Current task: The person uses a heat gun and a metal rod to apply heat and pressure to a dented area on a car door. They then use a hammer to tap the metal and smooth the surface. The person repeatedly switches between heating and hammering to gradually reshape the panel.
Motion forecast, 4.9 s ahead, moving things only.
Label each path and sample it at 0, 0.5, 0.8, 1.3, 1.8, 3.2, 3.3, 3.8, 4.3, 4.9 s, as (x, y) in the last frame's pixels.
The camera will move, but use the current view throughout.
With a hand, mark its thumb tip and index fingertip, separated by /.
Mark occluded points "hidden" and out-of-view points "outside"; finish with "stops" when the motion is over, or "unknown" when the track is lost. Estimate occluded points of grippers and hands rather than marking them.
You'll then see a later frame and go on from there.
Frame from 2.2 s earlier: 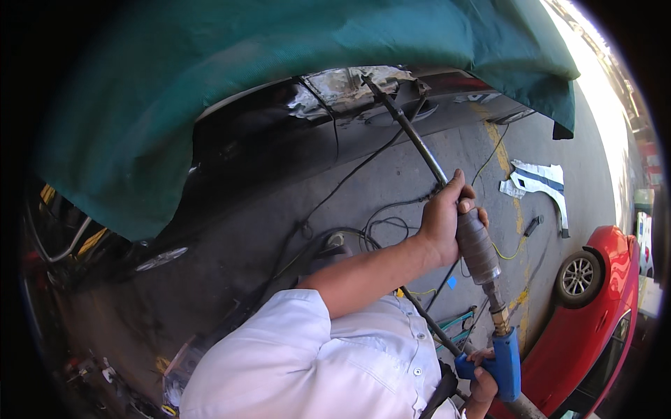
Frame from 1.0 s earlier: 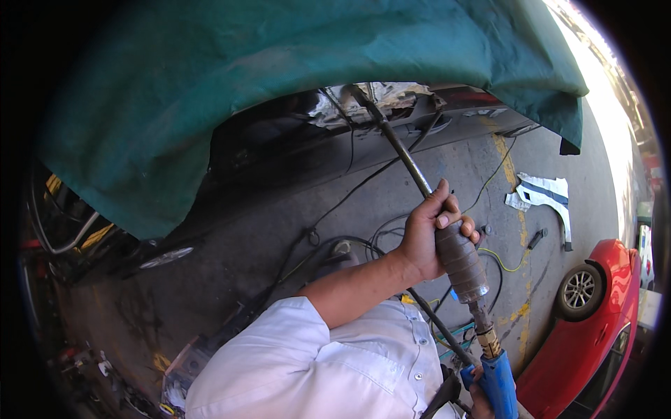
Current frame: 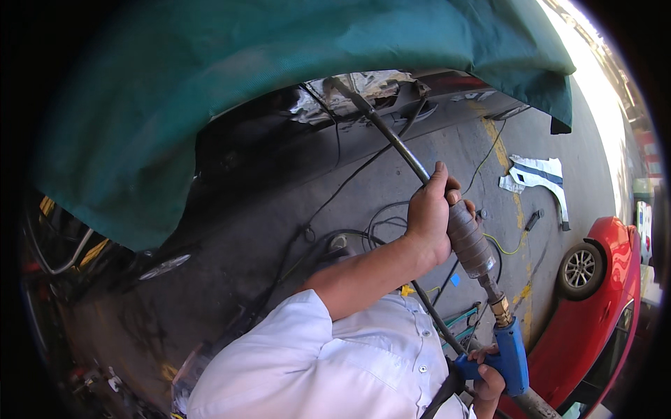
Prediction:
metal slide hammer rod: (438, 195) (427, 200) (429, 198) (428, 195) (428, 194) (421, 198) (421, 198) (420, 197) (410, 204) (405, 206)
blue welding gun: (504, 358) (494, 373) (494, 373) (499, 373) (499, 372) (489, 374) (489, 374) (493, 374) (473, 384) (480, 380)
left hand: (435, 164)/(447, 189) (430, 172)/(436, 209) (434, 167)/(439, 204) (431, 162)/(438, 198) (427, 158)/(440, 192) (427, 172)/(426, 207) (427, 172)/(427, 207) (425, 171)/(428, 204) (401, 173)/(412, 207) (402, 181)/(400, 221)
right hand: (481, 369)/(486, 349) (475, 372)/(485, 359) (477, 368)/(484, 358) (475, 374)/(491, 358) (476, 375)/(491, 356) (468, 371)/(486, 346) (469, 372)/(488, 347) (470, 375)/(480, 363) (470, 369)/(478, 365) (465, 364)/(471, 360)

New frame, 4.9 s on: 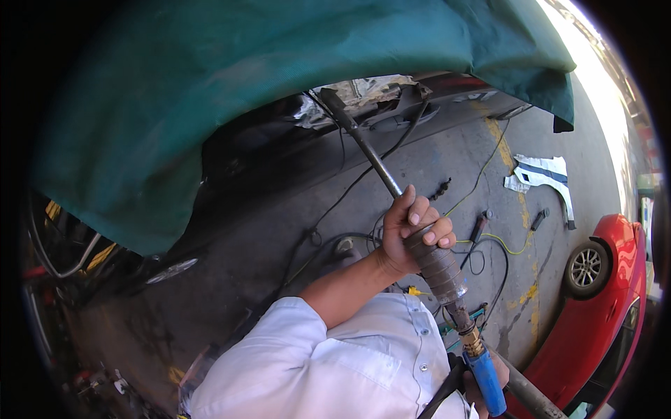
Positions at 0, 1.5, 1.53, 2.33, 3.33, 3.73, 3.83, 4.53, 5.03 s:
metal slide hammer rod: (408, 209) (415, 204) (416, 204) (420, 207) (441, 241) (433, 228) (433, 226) (429, 220) (437, 220)
blue welding gun: (484, 380) (495, 374) (495, 374) (494, 369) (487, 375) (483, 366) (485, 365) (487, 364) (497, 348)
left hand: (405, 184)/(403, 224) (418, 174)/(424, 207) (419, 174)/(425, 207) (419, 176)/(429, 200) (450, 214)/(447, 247) (439, 202)/(437, 230) (440, 200)/(438, 228) (423, 179)/(433, 202) (437, 196)/(446, 218)
right hand: (470, 365)/(476, 361) (473, 377)/(482, 367) (473, 377)/(481, 367) (476, 373)/(480, 357) (467, 382)/(473, 367) (462, 372)/(468, 358) (464, 371)/(469, 357) (468, 371)/(473, 358) (481, 361)/(482, 346)

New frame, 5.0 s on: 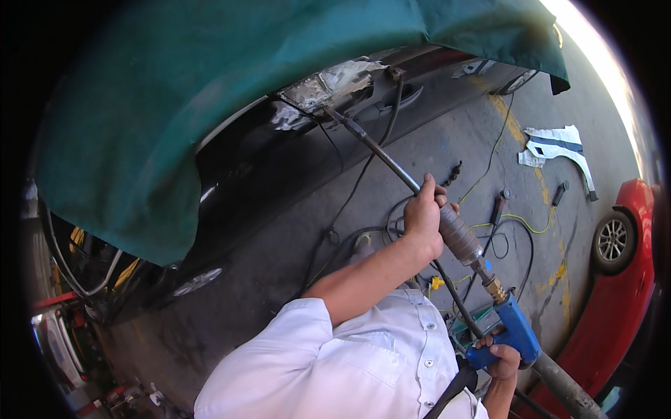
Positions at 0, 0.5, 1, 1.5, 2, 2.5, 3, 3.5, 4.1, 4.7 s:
metal slide hammer rod: (425, 199) (428, 202) (423, 196) (425, 199) (409, 204) (433, 211) (430, 199) (426, 198) (434, 203) (431, 199)
blue welding gun: (511, 334) (499, 347) (500, 345) (500, 348) (485, 368) (508, 346) (502, 341) (499, 346) (507, 341) (499, 347)
left hand: (422, 174)/(434, 196) (437, 177)/(437, 202) (431, 172)/(433, 195) (425, 164)/(431, 184) (405, 177)/(411, 204) (441, 189)/(443, 208) (437, 174)/(438, 194) (424, 161)/(432, 180) (440, 180)/(445, 198) (438, 175)/(440, 195)
right hand: (493, 350)/(494, 333) (478, 358)/(484, 339) (478, 355)/(483, 337) (478, 357)/(482, 342) (478, 359)/(485, 350) (486, 360)/(491, 338) (480, 353)/(485, 332) (477, 357)/(483, 340) (487, 356)/(491, 335) (478, 357)/(484, 337)

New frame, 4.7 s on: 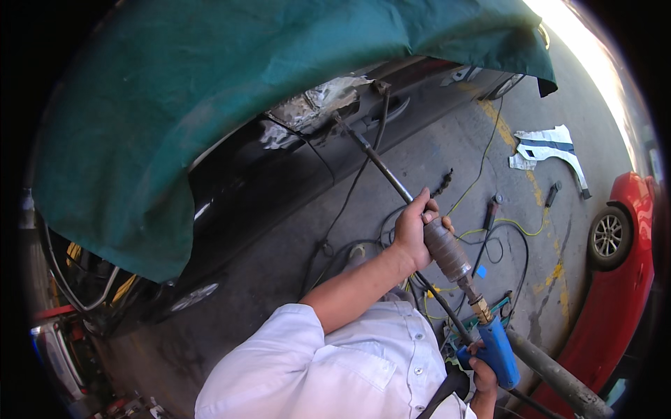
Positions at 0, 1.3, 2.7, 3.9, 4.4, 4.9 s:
metal slide hammer rod: (418, 212) (424, 215) (427, 208) (405, 208) (422, 217) (414, 219)
blue welding gun: (494, 353) (499, 352) (503, 347) (494, 352) (505, 340) (498, 350)
left hand: (424, 188)/(427, 208) (434, 195)/(440, 214) (427, 187)/(437, 206) (401, 172)/(409, 190) (419, 190)/(429, 208) (420, 195)/(424, 214)
right hand: (472, 363)/(478, 343) (480, 362)/(484, 342) (480, 362)/(485, 343) (472, 363)/(478, 347) (485, 356)/(487, 337) (478, 364)/(481, 342)

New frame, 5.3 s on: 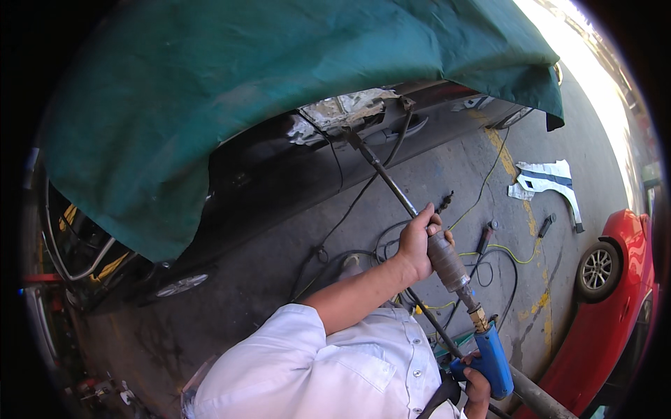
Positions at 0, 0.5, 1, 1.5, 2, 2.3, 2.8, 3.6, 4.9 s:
metal slide hammer rod: (423, 225) (419, 223) (422, 225) (414, 232) (411, 228) (410, 226) (408, 224) (431, 284) (488, 373)
blue welding gun: (489, 361) (486, 364) (490, 361) (478, 372) (479, 372) (480, 369) (483, 371) (482, 384) outside
left hand: (430, 202)/(430, 222) (416, 185)/(422, 203) (422, 201)/(430, 221) (417, 207)/(415, 233) unknown
right hand: (468, 372)/(473, 353) (465, 376)/(472, 356) (469, 373)/(474, 355) (457, 376)/(465, 363) (460, 374)/(465, 363) (461, 372)/(467, 363) (460, 376)/(467, 366) (467, 396)/(469, 380) outside

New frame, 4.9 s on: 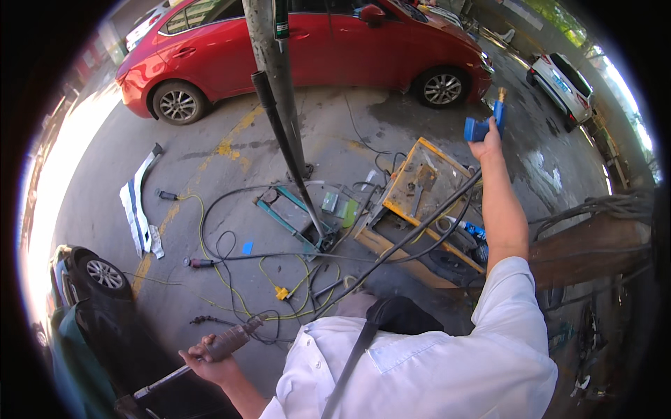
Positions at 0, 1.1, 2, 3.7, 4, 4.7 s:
metal slide hammer rod: (194, 365) (425, 171) (365, 209) hidden hidden hidden
blue welding gun: (486, 124) (449, 196) (449, 196) hidden hidden hidden
left hand: (180, 353)/(201, 356) (424, 182)/(417, 180) (363, 233)/(360, 231) unknown
right hand: (493, 116)/(485, 118) (437, 203)/(436, 205) (503, 186)/(501, 197) (59, 343)/(75, 350) unknown

